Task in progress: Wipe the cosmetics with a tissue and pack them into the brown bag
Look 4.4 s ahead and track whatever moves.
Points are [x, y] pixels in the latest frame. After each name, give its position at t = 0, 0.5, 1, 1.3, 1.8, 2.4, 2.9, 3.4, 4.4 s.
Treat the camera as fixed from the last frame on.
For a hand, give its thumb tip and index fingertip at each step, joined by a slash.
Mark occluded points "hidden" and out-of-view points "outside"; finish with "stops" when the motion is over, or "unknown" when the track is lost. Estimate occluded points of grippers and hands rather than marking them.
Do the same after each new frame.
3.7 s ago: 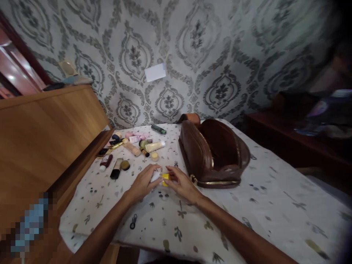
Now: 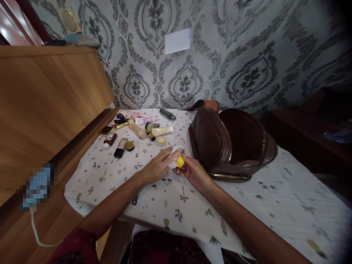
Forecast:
small bottle with yellow cap: [180, 161] [175, 159] [177, 158] [178, 158] [176, 161] [178, 157] [175, 158] [207, 150] hidden
white tissue: [174, 158] [168, 168] [169, 170] [169, 171] [169, 162] [168, 160] [168, 156] [166, 164] [172, 173]
left hand: [169, 165]/[180, 151] [172, 161]/[171, 147] [173, 160]/[176, 151] [174, 163]/[177, 150] [164, 169]/[175, 150] [169, 166]/[177, 150] [175, 166]/[175, 150] [174, 164]/[173, 160] [178, 168]/[178, 166]
right hand: [181, 155]/[176, 161] [173, 164]/[173, 155] [176, 162]/[176, 149] [174, 162]/[176, 151] [173, 165]/[174, 160] [173, 161]/[176, 158] [176, 159]/[172, 152] [206, 156]/[207, 140] [237, 160]/[233, 155]

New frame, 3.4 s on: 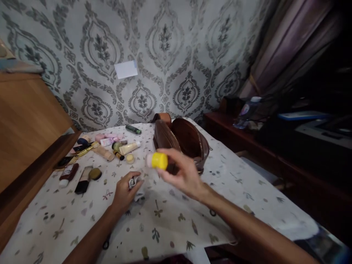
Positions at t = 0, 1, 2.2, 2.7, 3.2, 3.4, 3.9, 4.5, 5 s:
small bottle with yellow cap: [157, 161] hidden hidden hidden hidden hidden [187, 158] stops
white tissue: [134, 182] [141, 190] [141, 191] [141, 191] [141, 190] [142, 190] [144, 187] [123, 176] [121, 177]
left hand: [141, 180]/[140, 176] [145, 183]/[146, 181] [145, 183]/[146, 181] [145, 183]/[146, 181] [145, 183]/[147, 182] [145, 183]/[147, 182] [147, 188]/[149, 182] [125, 167]/[126, 171] [121, 165]/[123, 171]
right hand: [158, 166]/[156, 152] [188, 160]/[185, 156] unknown

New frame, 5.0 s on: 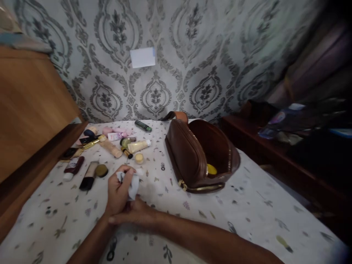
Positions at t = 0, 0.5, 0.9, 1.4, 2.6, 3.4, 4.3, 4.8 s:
white tissue: [131, 184] [132, 185] [125, 177] [136, 182] hidden hidden hidden hidden
pale yellow tube with white cap: [139, 146] [139, 146] [139, 146] [139, 146] [139, 146] [140, 145] [133, 151] [151, 174]
left hand: [132, 169]/[133, 175] [131, 170]/[133, 177] [128, 168]/[129, 177] [139, 179]/[137, 173] [119, 156]/[124, 150] [141, 150]/[138, 143] [134, 158]/[130, 155] [149, 180]/[146, 171]
right hand: [107, 224]/[107, 198] [103, 229]/[110, 219] [106, 220]/[120, 229] [105, 221]/[117, 227] [107, 223]/[115, 228] [106, 222]/[116, 227] [132, 176]/[130, 182] [155, 169]/[148, 168]

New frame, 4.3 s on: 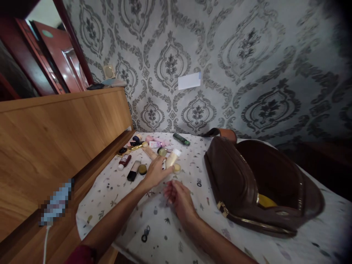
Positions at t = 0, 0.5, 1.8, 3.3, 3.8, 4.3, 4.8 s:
white tissue: hidden hidden [163, 191] [161, 196] [171, 196] [183, 197] [180, 194]
pale yellow tube with white cap: [172, 159] [187, 184] [179, 191] hidden hidden hidden [184, 180]
left hand: [172, 165]/[168, 162] [185, 188]/[182, 180] [171, 169]/[166, 176] [170, 179]/[171, 180] [177, 187]/[174, 184] [181, 195]/[189, 189] [181, 189]/[186, 188]
right hand: [170, 178]/[167, 184] [192, 180]/[184, 177] [174, 198]/[176, 184] unknown

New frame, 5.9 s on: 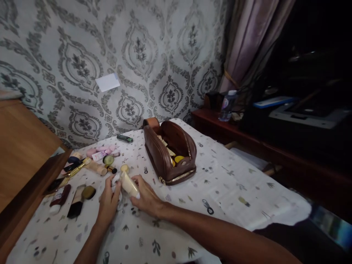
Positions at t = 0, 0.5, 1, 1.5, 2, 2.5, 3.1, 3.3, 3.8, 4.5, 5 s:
white tissue: [116, 182] [120, 196] [136, 184] hidden hidden hidden hidden hidden [116, 183] stops
left hand: [119, 182]/[117, 175] [122, 204]/[124, 193] [136, 191]/[140, 180] [123, 183]/[125, 178] [118, 184]/[119, 182] [119, 185]/[121, 178] [130, 189]/[132, 180] [125, 187]/[127, 180] [117, 184]/[118, 183] [126, 188]/[128, 178] [118, 183]/[119, 176]
right hand: [132, 200]/[129, 181] [138, 193]/[131, 183] [138, 191]/[135, 169] [132, 190]/[134, 173] [133, 190]/[133, 178] unknown

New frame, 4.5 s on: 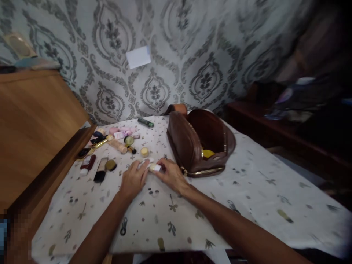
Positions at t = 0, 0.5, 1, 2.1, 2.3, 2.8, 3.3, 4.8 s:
white tissue: [137, 164] [138, 164] [147, 169] [138, 161] [135, 162] [141, 162] hidden hidden
pale yellow tube with white cap: [153, 167] [150, 165] [153, 165] [149, 166] [147, 166] [150, 166] [150, 165] [141, 164]
left hand: [147, 169]/[149, 161] [140, 163]/[140, 157] [149, 169]/[150, 160] [139, 163]/[138, 157] [136, 162]/[136, 159] [141, 166]/[141, 159] [151, 172]/[152, 160] unknown

